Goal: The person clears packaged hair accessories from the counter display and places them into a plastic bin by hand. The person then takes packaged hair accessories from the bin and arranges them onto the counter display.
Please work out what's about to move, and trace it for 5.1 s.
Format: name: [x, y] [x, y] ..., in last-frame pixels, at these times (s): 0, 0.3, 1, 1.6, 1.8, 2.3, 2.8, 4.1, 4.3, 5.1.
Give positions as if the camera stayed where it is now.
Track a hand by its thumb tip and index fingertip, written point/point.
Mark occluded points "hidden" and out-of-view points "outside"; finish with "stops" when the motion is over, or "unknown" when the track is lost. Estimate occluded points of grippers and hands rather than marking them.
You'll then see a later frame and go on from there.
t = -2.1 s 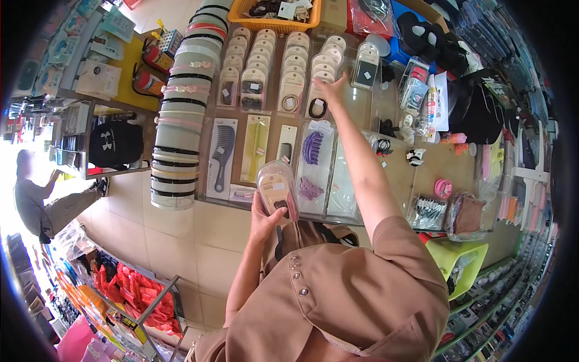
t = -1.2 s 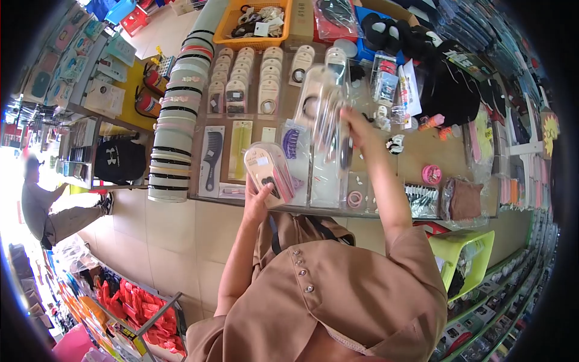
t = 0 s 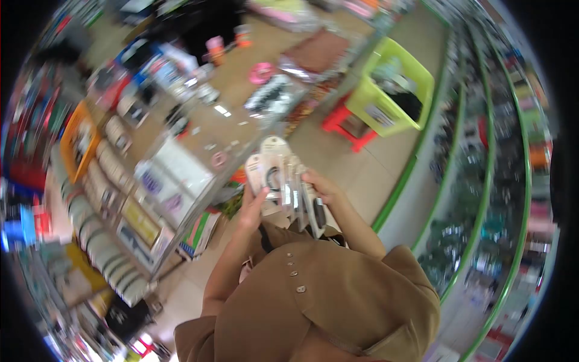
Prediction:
stack of pink-edged hair accessory packs: [257, 177] [341, 148] [395, 102] [403, 81] [407, 77] [403, 78] hidden hidden hidden hidden
stack of black hair tie packs: [294, 188] [375, 168] [409, 122] [415, 93] [418, 87] [409, 87] [413, 83] hidden hidden hidden
dark hair tie pack: [132, 110] [132, 110] [132, 110] [132, 110] [132, 110] [132, 110] [132, 110] [132, 110] [132, 110] [129, 140]
left hand: [266, 189]/[256, 173] [348, 159]/[343, 149] [400, 109]/[394, 107] [409, 82]/[402, 82] [415, 77]/[404, 79] [412, 86]/[404, 77] [409, 88]/[404, 76] [252, 256]/[246, 256] [220, 252]/[216, 252] [182, 243]/[181, 244]
right hand: [300, 175]/[287, 169] [384, 157]/[369, 150] [418, 118]/[409, 117] [423, 91]/[415, 90] [427, 85]/[419, 83] [419, 87]/[414, 91] [417, 84]/[418, 86] [165, 163]/[160, 153] [132, 148]/[134, 137] [116, 132]/[116, 125]

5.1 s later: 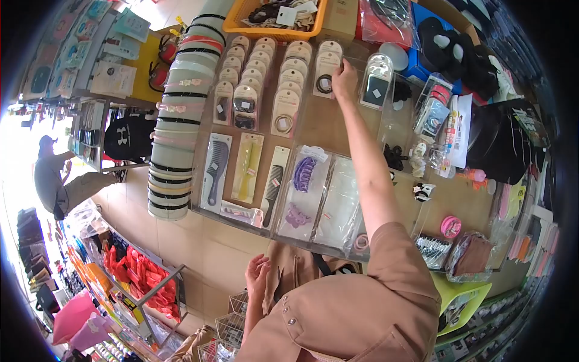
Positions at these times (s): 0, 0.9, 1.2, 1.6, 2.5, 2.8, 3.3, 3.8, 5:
dark hair tie pack: [327, 74] [308, 146] [297, 188] [288, 212] [244, 213] [211, 198] [221, 174] [193, 186] [195, 166]
stack of beige hair tie packs: [289, 100] [289, 100] [289, 100] [289, 100] [283, 107] [280, 115] [239, 182] [227, 192] [217, 203]
left hand: [266, 264]/[262, 255] [275, 233]/[262, 213] [301, 212]/[295, 193] [293, 231]/[288, 216] [251, 230]/[250, 215] [219, 214]/[217, 197] [225, 184]/[232, 166] [195, 203]/[219, 174] [192, 211]/[211, 191]
right hand: [336, 67]/[344, 59] [312, 136]/[317, 116] [313, 147]/[312, 131] [343, 85]/[356, 77] [276, 108]/[284, 67] [271, 119]/[284, 101] [220, 167]/[232, 140] [203, 177]/[217, 155] [245, 87]/[267, 71]

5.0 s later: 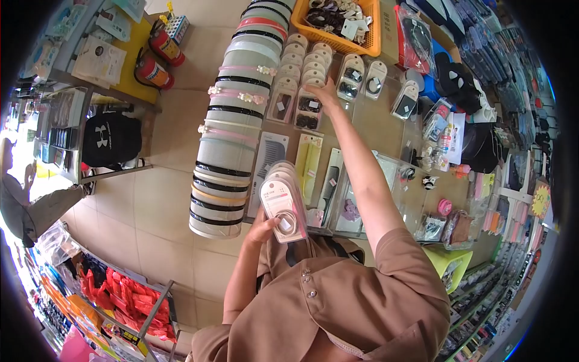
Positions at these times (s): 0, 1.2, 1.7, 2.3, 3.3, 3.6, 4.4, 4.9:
dark hair tie pack: [281, 169] [355, 173] hidden hidden hidden hidden hidden hidden
stack of beige hair tie packs: [283, 208] [356, 217] [411, 301] [424, 316] [458, 283] [462, 286] [463, 288] [456, 300]
stack of black hair clip packs: [311, 95] [397, 226] [411, 308] [415, 324] [451, 285] [448, 280] [452, 286] [452, 286]
left hand: [277, 221]/[280, 196] [348, 221]/[341, 186] [405, 298]/[407, 276] [418, 314]/[420, 299] [446, 281]/[456, 266] [449, 282]/[457, 271] [448, 292]/[461, 278] [407, 298]/[411, 285]
right hand: [304, 88]/[321, 75] [413, 210]/[399, 198] [426, 301]/[420, 295] [422, 324]/[420, 320] [455, 284]/[453, 281] [453, 280]/[450, 277] [456, 286]/[455, 287] [439, 281]/[442, 275]

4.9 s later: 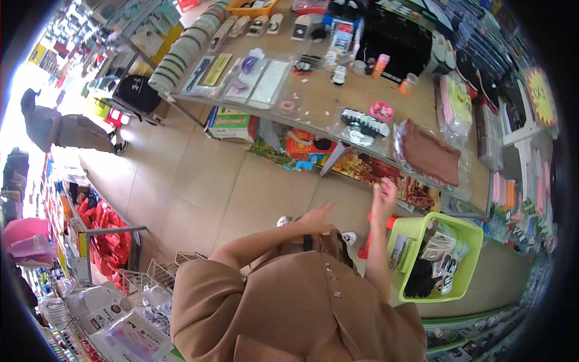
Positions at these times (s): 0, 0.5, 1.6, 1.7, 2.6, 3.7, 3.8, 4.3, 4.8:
small pale hair accessory pack: [239, 27] [239, 27] [239, 27] [239, 27] [243, 23] [184, 66] stops
left hand: [332, 228]/[335, 202] [222, 196]/[217, 187] [191, 96]/[193, 92] [186, 93]/[190, 89] [178, 82]/[186, 76] [183, 69]/[187, 70] stops
right hand: [377, 185]/[384, 179] [245, 145]/[247, 136] [240, 42]/[248, 39] [245, 41]/[253, 38] [239, 28]/[246, 28] [238, 34]/[239, 33] [238, 34]/[240, 33] [248, 40]/[252, 37] [241, 40]/[247, 38]

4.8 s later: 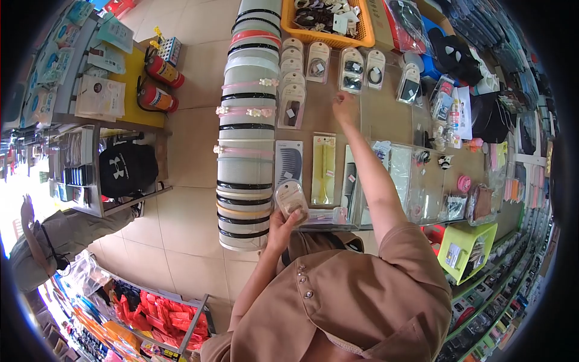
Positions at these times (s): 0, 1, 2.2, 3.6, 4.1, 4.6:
small pale hair accessory pack: [291, 201] [290, 209] [325, 200] [452, 286] [469, 277] [482, 280]
stack of dark hairpin packs: [291, 95] [296, 92] [365, 224] [443, 305] [463, 291] [477, 286]
left hand: [296, 211]/[297, 204] [297, 218]/[297, 210] [335, 217]/[331, 203] [443, 300]/[446, 288] [462, 288]/[462, 280] [478, 271]/[477, 263]
right hand: [331, 100]/[338, 95] [292, 93]/[301, 86] [369, 225]/[361, 202] [442, 303]/[443, 295] [462, 292]/[460, 287] [478, 288]/[476, 286]

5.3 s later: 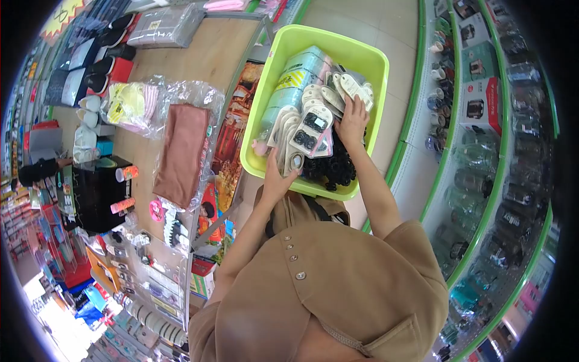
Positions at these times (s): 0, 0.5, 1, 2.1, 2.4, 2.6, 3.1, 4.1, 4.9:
stack of dark hairpin packs: [353, 93] [339, 102] [311, 216] hidden hidden hidden hidden hidden hidden
left hand: [297, 172]/[276, 149] [285, 193]/[260, 174] [251, 273]/[228, 264] [226, 337]/[224, 335] [205, 333]/[202, 330] [195, 326]/[192, 323] [188, 319]/[176, 314] [185, 320]/[177, 316] [185, 327]/[179, 324]
right hand: [338, 119]/[348, 97] [331, 127]/[347, 100] [234, 224]/[226, 209] [215, 331]/[208, 333] [189, 324]/[181, 324] [182, 313]/[173, 312] [184, 308]/[175, 305] [184, 311]/[172, 306] [158, 309]/[150, 308]

